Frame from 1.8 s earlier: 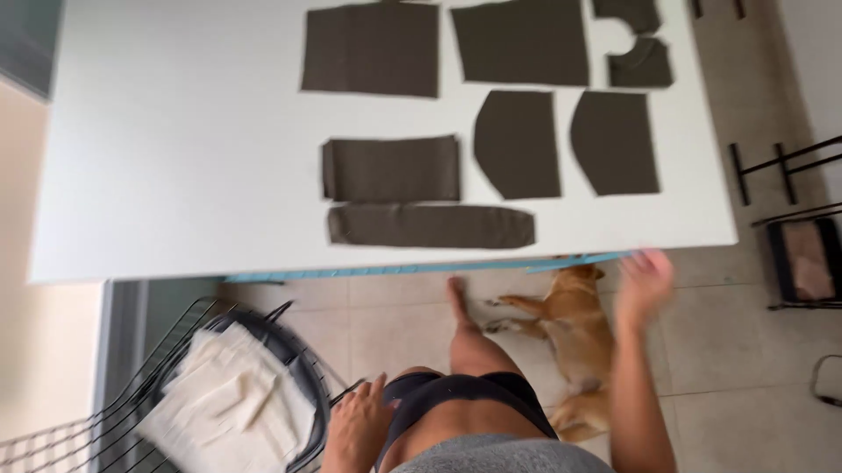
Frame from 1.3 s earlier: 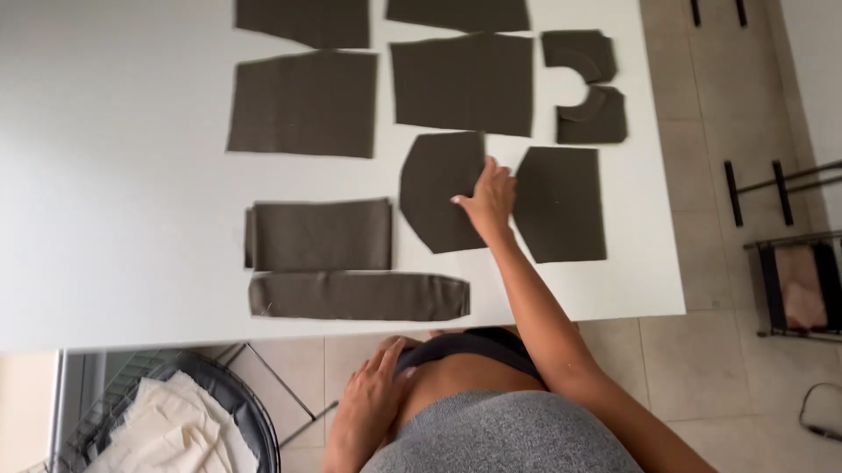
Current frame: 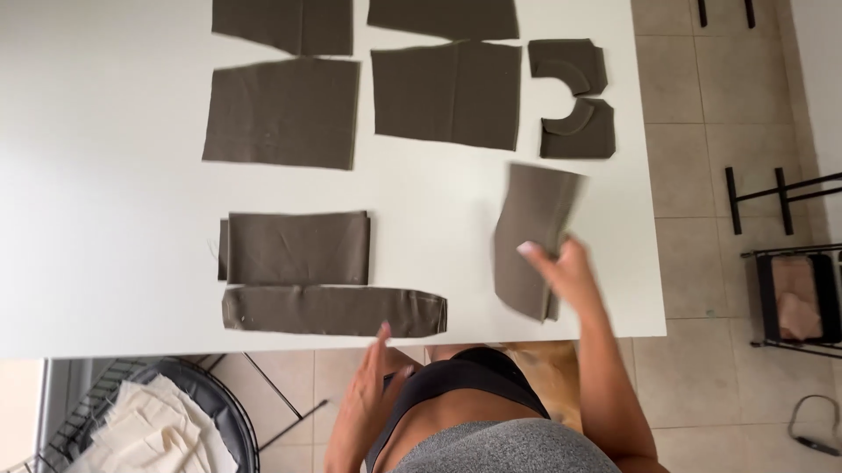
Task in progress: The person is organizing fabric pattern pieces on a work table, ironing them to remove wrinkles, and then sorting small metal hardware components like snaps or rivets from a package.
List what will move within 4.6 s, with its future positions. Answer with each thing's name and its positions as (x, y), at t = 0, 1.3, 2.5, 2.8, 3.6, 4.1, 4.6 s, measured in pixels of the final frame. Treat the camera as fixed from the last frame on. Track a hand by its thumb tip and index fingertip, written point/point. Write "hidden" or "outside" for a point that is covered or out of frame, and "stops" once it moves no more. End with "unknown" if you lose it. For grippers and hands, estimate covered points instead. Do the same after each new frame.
olive sleeve fabric piece: (535, 239) outside outside outside outside outside outside
left hand: (407, 369)/(386, 327) outside outside outside outside outside outside
right hand: (522, 249)/(528, 238) outside outside outside outside outside outside

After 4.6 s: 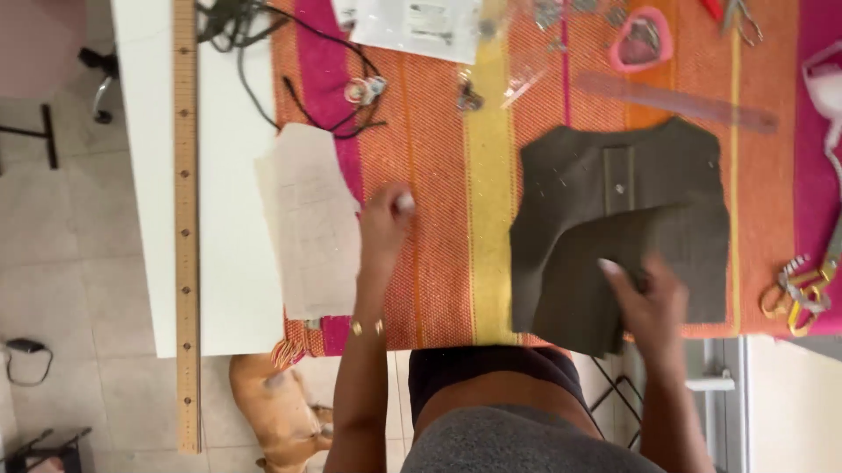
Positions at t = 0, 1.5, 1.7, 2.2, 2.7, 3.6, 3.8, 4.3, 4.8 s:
olive sleeve fabric piece: (599, 279) (529, 232) (538, 234) (537, 242) (521, 288) (514, 278) (514, 277) (511, 277) (505, 275)
small white tailor's chalk: (405, 202) (386, 175) stops
left hand: (412, 200)/(408, 189) (422, 210)/(414, 191) (513, 270)/(512, 250) (518, 287)/(545, 268) (481, 249)/(499, 237) (497, 264)/(514, 254) (496, 265)/(512, 255) (476, 270)/(495, 260) (449, 244)/(448, 226)
right hand: (608, 267)/(621, 270) (562, 245)/(574, 239) (563, 263)/(567, 256) (625, 259)/(624, 241) (584, 246)/(591, 241) (571, 267)/(564, 259) (571, 269)/(564, 260) (585, 271)/(566, 264) (563, 259)/(576, 260)

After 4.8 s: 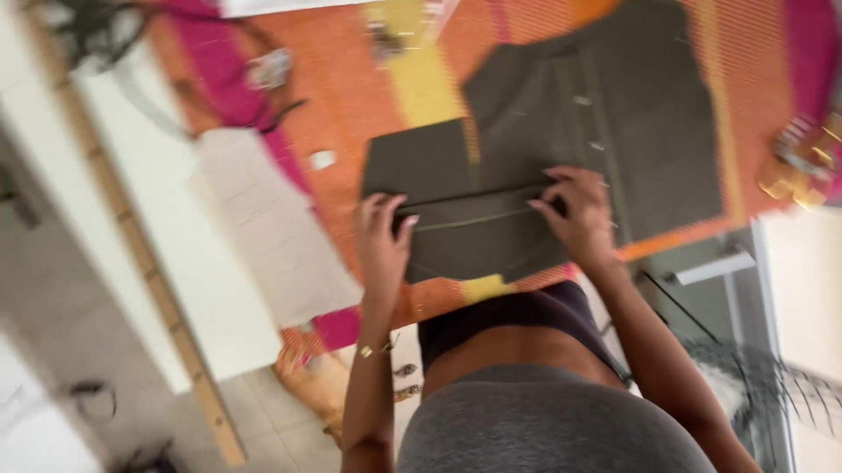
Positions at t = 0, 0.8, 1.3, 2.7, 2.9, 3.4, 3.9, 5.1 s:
olive sleeve fabric piece: (476, 234) (460, 207) (458, 132) (428, 103) (420, 108) (488, 198) (501, 266) (327, 239)
left hand: (412, 217)/(404, 199) (401, 238)/(411, 233) (418, 90)/(446, 80) (383, 55)/(368, 32) (373, 44)/(337, 26) (488, 213)/(477, 171) (484, 353)/(502, 332) (362, 240)/(338, 223)
right hand: (533, 201)/(547, 198) (532, 235)/(533, 235) (456, 240)/(451, 236) (452, 202)/(434, 184) (481, 164)/(471, 134) (514, 187)/(497, 116) (479, 202)/(472, 199) (712, 160)/(728, 136)

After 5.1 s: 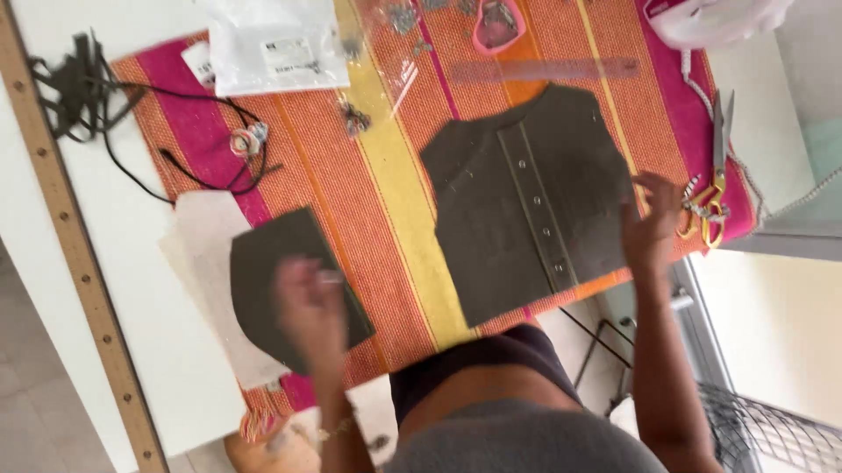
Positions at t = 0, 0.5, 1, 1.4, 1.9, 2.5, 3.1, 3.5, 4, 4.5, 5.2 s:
olive bodice with snap placket: (533, 208) (536, 224) (531, 212) (508, 229) (506, 228) (517, 228) (515, 229) (503, 227) (503, 226) (512, 223) (509, 215)
white and magenta iron: (717, 18) (717, 18) (717, 18) (717, 18) outside (669, 2) (669, 2) (669, 2) (669, 2) (657, 9) (643, 3)
gold-handled shears: (712, 191) (712, 191) (712, 191) (712, 191) (712, 191) (712, 191) (712, 191) (727, 194) (660, 161) (656, 170) (656, 170)
left hand: (328, 284)/(306, 270) (446, 268)/(430, 262) (469, 253)/(430, 245) (462, 281)/(430, 272) (436, 287)/(423, 275) (434, 291)/(423, 278) (435, 291)/(426, 281) (435, 288)/(423, 277) (432, 287)/(421, 273) (431, 289)/(416, 279) (428, 293)/(415, 284)
right hand: (628, 207)/(635, 187) (619, 191)/(642, 184) (599, 191)/(602, 181) (682, 121)/(657, 122) outside/(712, 6) outside (812, 29)/(833, 22) (718, 201)/(736, 199) (647, 167)/(650, 150) outside outside

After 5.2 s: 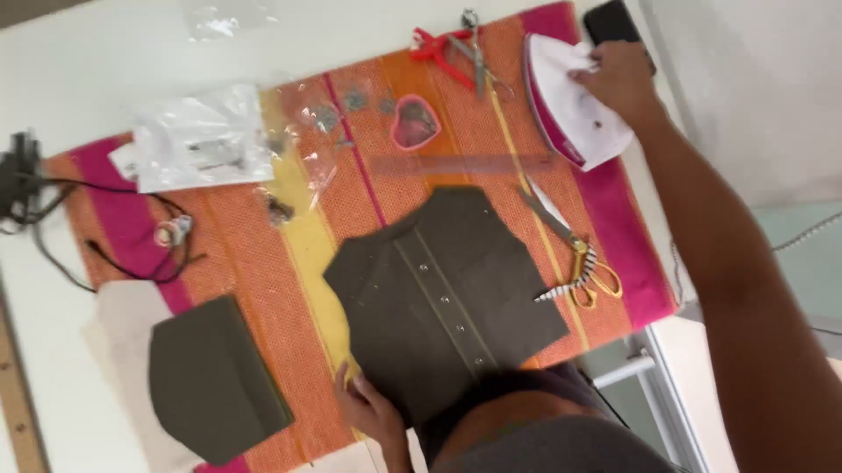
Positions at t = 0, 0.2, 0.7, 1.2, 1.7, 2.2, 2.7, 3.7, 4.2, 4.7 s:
white and magenta iron: (575, 102) (565, 48) (580, 46) (558, 74) stops
red snap pliers: (441, 54) (441, 54) (441, 54) (440, 74) (399, 63) (404, 68) stops
small silver scissors: (478, 63) (478, 63) (478, 63) (469, 70) (416, 52) (438, 66) stops
white plastic pouch with label: (201, 138) (201, 138) (201, 138) (201, 138) (201, 138) (201, 138) (201, 138) (210, 159) (195, 237) (195, 237)
clear bag of dark snaps: (292, 200) (292, 200) (292, 200) (292, 200) (292, 200) (292, 200) (292, 200) (313, 220) (312, 263) (327, 303)
left hand: (354, 397)/(345, 384) (355, 394)/(344, 381) (354, 393)/(343, 380) (358, 395)/(345, 381) (364, 391)/(349, 379) (360, 392)/(353, 379) (353, 354)/(333, 340) (195, 197)/(196, 151) (313, 305)/(281, 257) (353, 310)/(348, 302)
right hand: (565, 91)/(590, 83) (574, 43)/(597, 28) (570, 88)/(590, 75) (459, 114)/(466, 78) (436, 90)/(419, 61) (510, 226)/(507, 204) (465, 206)/(472, 169) (343, 225)/(341, 201) (347, 265)/(345, 259) (352, 321)/(328, 286)

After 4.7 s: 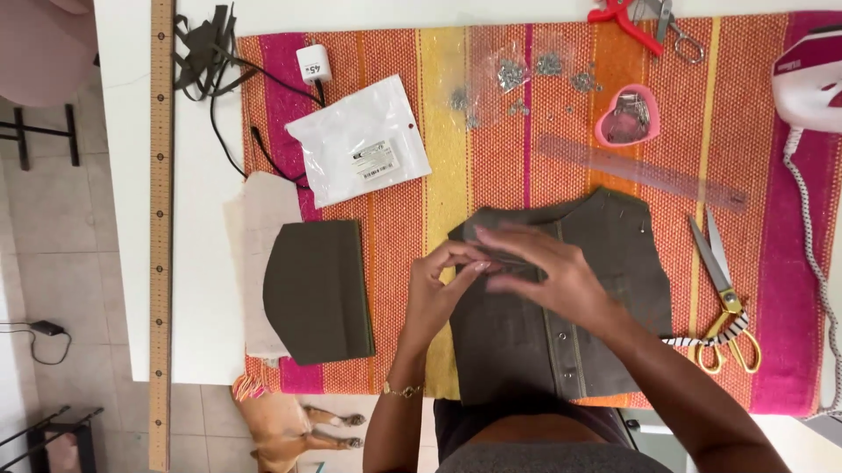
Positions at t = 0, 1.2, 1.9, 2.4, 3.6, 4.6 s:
white plastic pouch with label: (359, 141) (382, 169) (410, 223) (401, 218) (413, 224) (413, 224)
clear bag of dark snaps: (482, 256) (474, 238) (472, 261) (455, 249) (384, 213) (384, 213)
clear bag of silver snaps: (460, 96) (460, 96) (460, 96) (460, 96) (460, 96) (470, 121)
left hand: (492, 268)/(490, 259) (420, 190)/(419, 180) (435, 230)/(437, 226) (431, 244)/(439, 220) (472, 226)/(454, 196) (446, 134)/(442, 115)
right hand: (489, 279)/(484, 238) (482, 233)/(474, 225) (472, 243)/(472, 242) (462, 236)/(445, 231) (514, 168)/(491, 147) (482, 116)/(516, 63)

